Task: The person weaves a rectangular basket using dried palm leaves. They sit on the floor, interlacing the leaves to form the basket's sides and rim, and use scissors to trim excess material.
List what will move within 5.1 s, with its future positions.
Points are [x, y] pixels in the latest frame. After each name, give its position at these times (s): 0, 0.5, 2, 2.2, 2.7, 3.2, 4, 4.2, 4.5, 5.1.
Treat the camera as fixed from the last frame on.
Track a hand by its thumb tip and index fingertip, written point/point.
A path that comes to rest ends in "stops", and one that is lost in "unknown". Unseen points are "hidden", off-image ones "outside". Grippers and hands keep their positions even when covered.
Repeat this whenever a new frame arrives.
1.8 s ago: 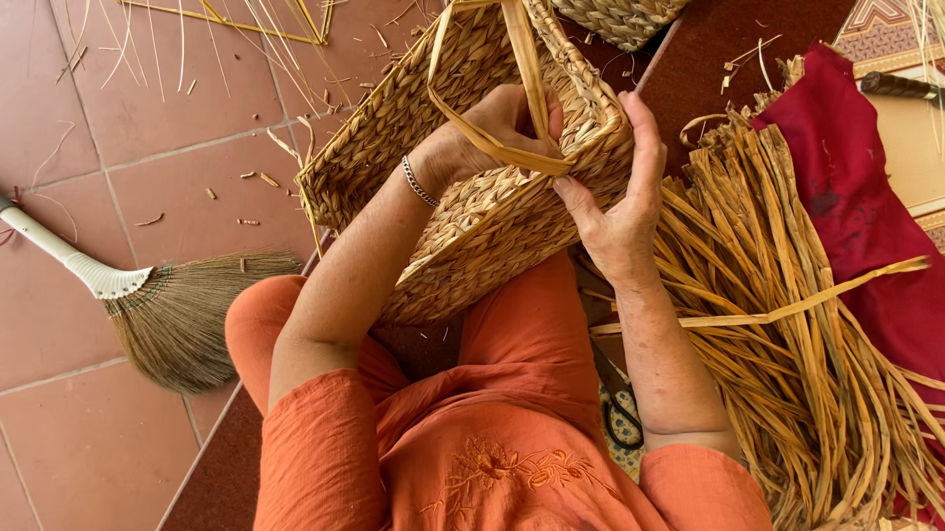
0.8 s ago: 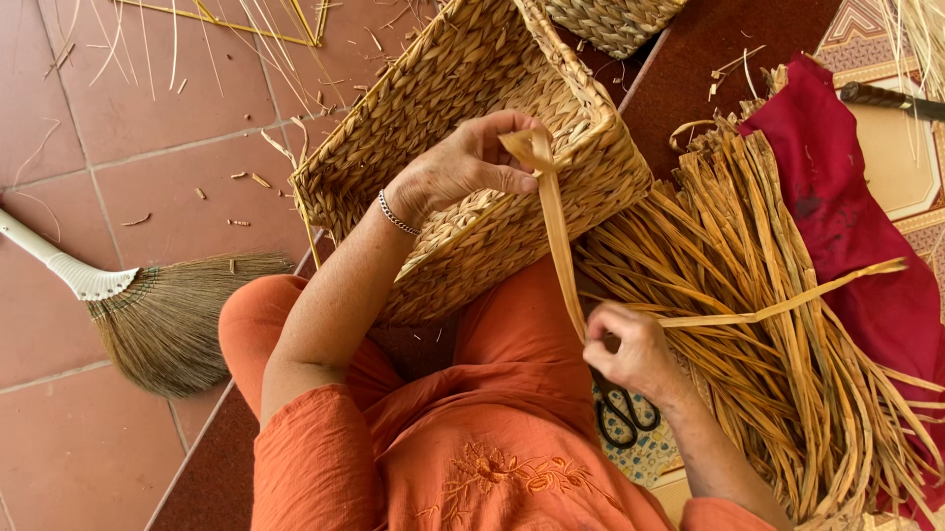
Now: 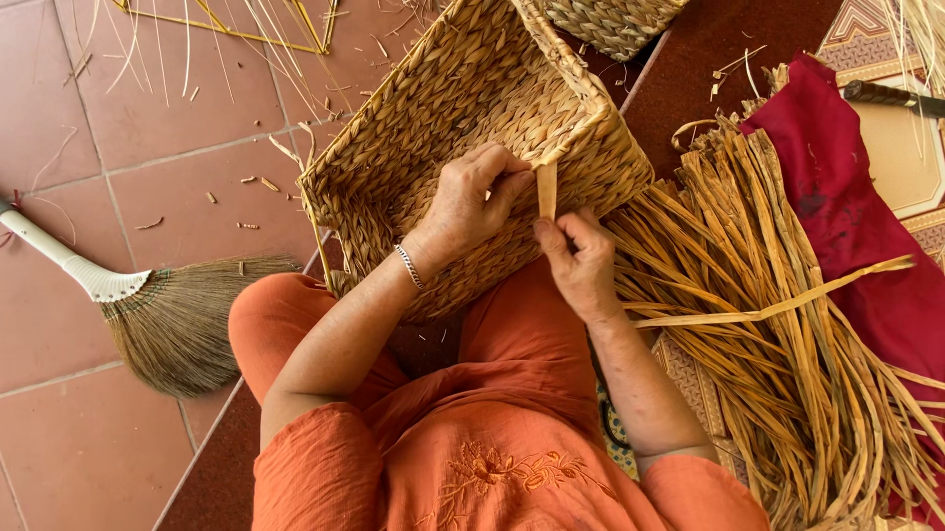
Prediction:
rectangular woven basket: [472, 148] [470, 151] [468, 167] [465, 167] [463, 170] [461, 172] [466, 159] stops
dried palm leaf strip: [548, 199] [534, 234] [420, 105] [394, 92] [408, 94] [445, 63] [532, 187] [552, 268] [546, 283] [529, 219]
left hand: [529, 176]/[517, 172] [526, 212]/[523, 177] [264, 42]/[260, 22] [321, 61]/[343, 65] [523, 171]/[513, 138] [542, 181]/[531, 152] [526, 174]/[530, 164] [527, 180]/[527, 166] [524, 178]/[527, 179] [538, 192]/[527, 182]
right hand: [538, 223]/[548, 238] [513, 258]/[535, 275] [557, 193]/[630, 120] [556, 191]/[632, 119] [545, 191]/[631, 122] [537, 195]/[632, 129] [571, 304]/[575, 310] [600, 375]/[597, 380] [570, 364]/[574, 334] [513, 238]/[529, 257]

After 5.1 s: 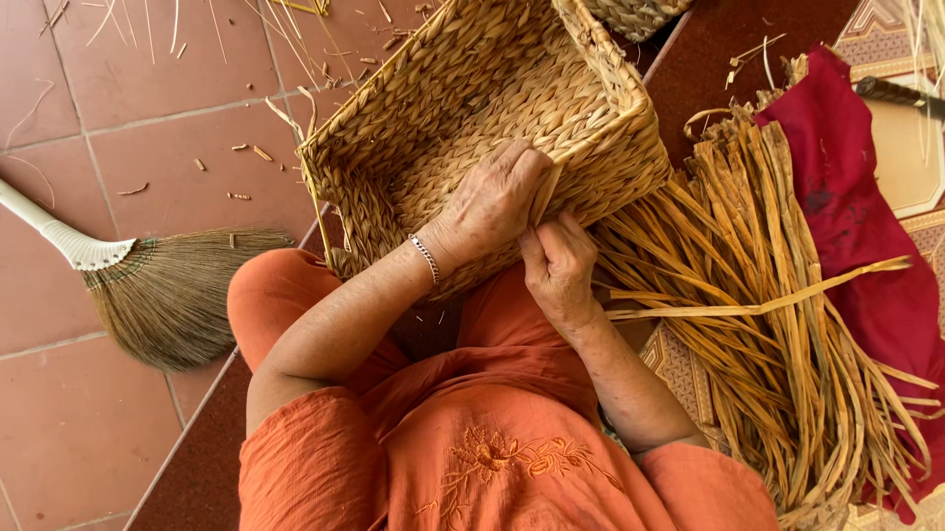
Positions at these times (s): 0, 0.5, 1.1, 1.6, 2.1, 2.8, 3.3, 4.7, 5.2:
dried palm leaf strip: [540, 207] [502, 232] [429, 93] [426, 90] [425, 61] [472, 48] [495, 44] [528, 269] [487, 249]
left hand: [551, 178]/[541, 168] [547, 162]/[536, 159] [388, 56]/[395, 51] [347, 74]/[339, 37] [502, 147]/[509, 142] [540, 173]/[535, 153] [529, 163]/[539, 152] [527, 198]/[530, 166] [522, 196]/[523, 164]
right hand: [523, 226]/[538, 246] [517, 251]/[535, 235] [561, 159]/[653, 94] [541, 172]/[662, 103] [538, 178]/[660, 107] [533, 184]/[659, 119] [537, 191]/[549, 191] [518, 248]/[533, 265] [491, 277]/[509, 275]

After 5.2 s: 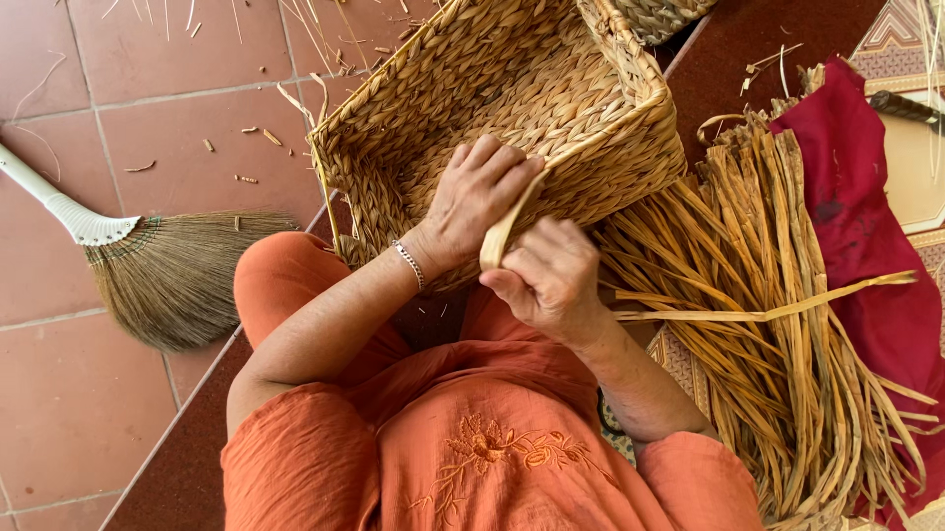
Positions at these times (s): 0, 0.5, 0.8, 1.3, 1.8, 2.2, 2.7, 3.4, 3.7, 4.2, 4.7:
dried palm leaf strip: [495, 243] [439, 114] [447, 74] [432, 80] [449, 72] [493, 67] [486, 68] [537, 260] [535, 267] [527, 263] [506, 252]
left hand: [532, 191]/[535, 157] [474, 88]/[482, 99] [406, 35]/[363, 7] [355, 23]/[345, 5] [515, 162]/[520, 144] [533, 177]/[528, 146] [528, 170]/[531, 132] [530, 181]/[530, 155] [528, 172]/[534, 161] [521, 211]/[529, 163] [509, 204]/[513, 184]
right hand: [498, 271]/[515, 270] [546, 169]/[619, 109] [538, 169]/[626, 98] [538, 176]/[642, 99] [532, 184]/[640, 106] [527, 192]/[644, 114] [528, 196]/[552, 192] [558, 361]/[556, 350] [534, 301]/[546, 292] [515, 252]/[523, 264] [492, 268]/[510, 281]

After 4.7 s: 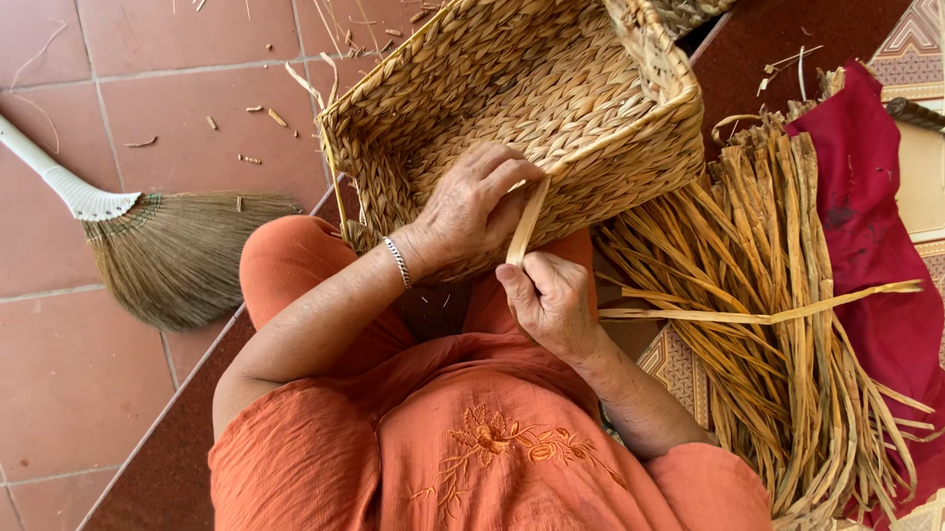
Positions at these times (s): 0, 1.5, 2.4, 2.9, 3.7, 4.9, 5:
dried palm leaf strip: [517, 248] [454, 71] [508, 75] [517, 126] [529, 254] [483, 269] [482, 223]
left hand: [522, 198]/[527, 178] [414, 51]/[443, 82] [526, 173]/[537, 143] [526, 164]/[534, 146] [532, 190]/[535, 155] [523, 192]/[520, 171] [523, 176]/[518, 164]
right hand: [501, 264]/[519, 278] [538, 181]/[573, 123] [532, 185]/[574, 151] [529, 213]/[538, 219] [523, 246]/[530, 241] [492, 248]/[487, 249] [537, 187]/[515, 172]

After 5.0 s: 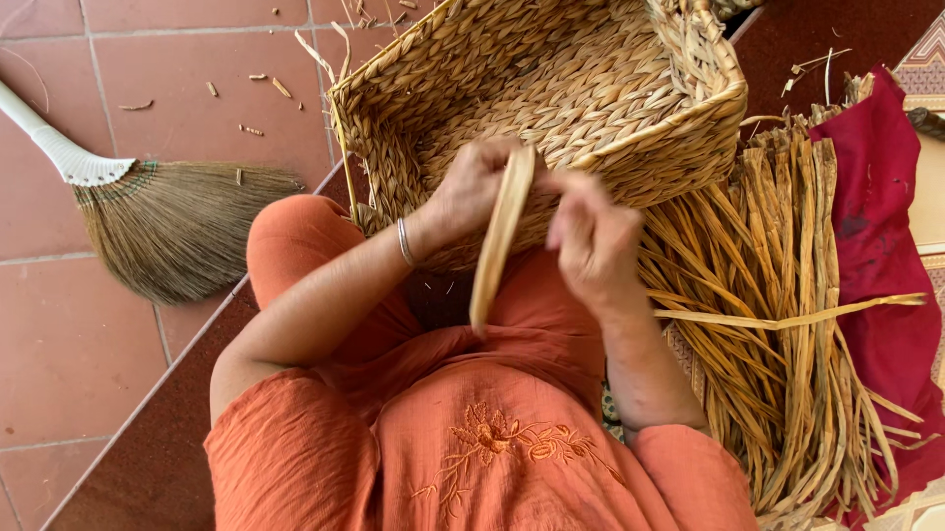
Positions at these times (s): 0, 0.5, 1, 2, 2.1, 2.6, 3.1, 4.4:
dried palm leaf strip: [502, 229] [511, 77] [494, 73] [518, 108] [527, 106] [520, 120] [542, 225] [519, 266]
left hand: [545, 179]/[540, 167] [511, 67]/[500, 56] [455, 60]/[467, 15] [537, 171]/[538, 141] [538, 171]/[540, 138] [536, 172]/[556, 138] [529, 188]/[560, 144] [521, 203]/[529, 169]
right hand: [563, 196]/[540, 177] [542, 192]/[572, 146] [568, 195]/[555, 172] [568, 208]/[552, 184] [564, 210]/[554, 187] [543, 191]/[562, 187] [560, 301]/[566, 305] [517, 244]/[529, 260]

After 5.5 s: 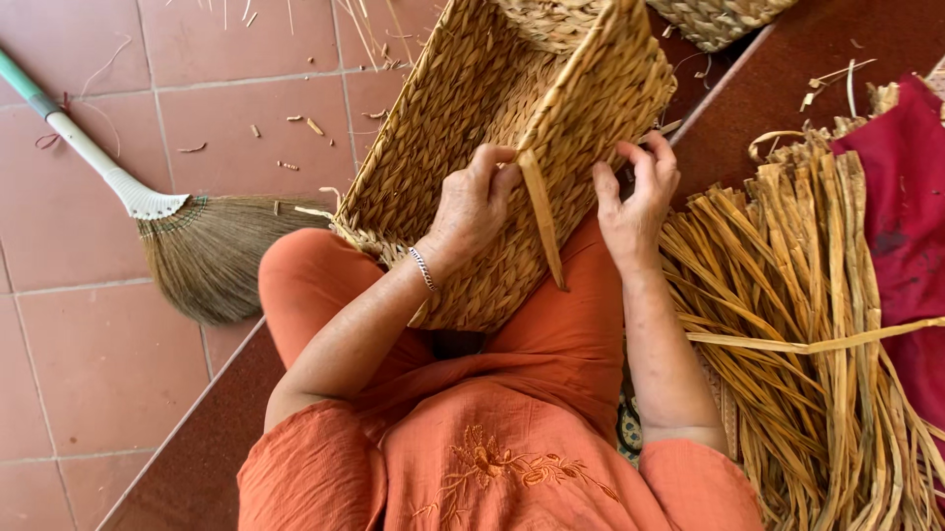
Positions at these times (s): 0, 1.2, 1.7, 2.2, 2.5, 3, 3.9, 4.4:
dried palm leaf strip: [543, 218] [430, 126] [442, 108] [473, 120] [476, 123] [478, 120] [523, 171] [541, 226]
left hand: [512, 164]/[508, 154] [455, 127]/[461, 114] [419, 118]/[406, 65] [494, 147]/[497, 138] [499, 156]/[500, 141] [506, 150]/[500, 136] [507, 160]/[510, 143] [509, 157]/[512, 162]
right hand: [598, 164]/[623, 148] [532, 131]/[531, 104] [528, 168]/[533, 106] [528, 168]/[532, 109] [526, 165]/[528, 105] [529, 167]/[530, 107] [564, 205]/[563, 212] [574, 293]/[578, 269]

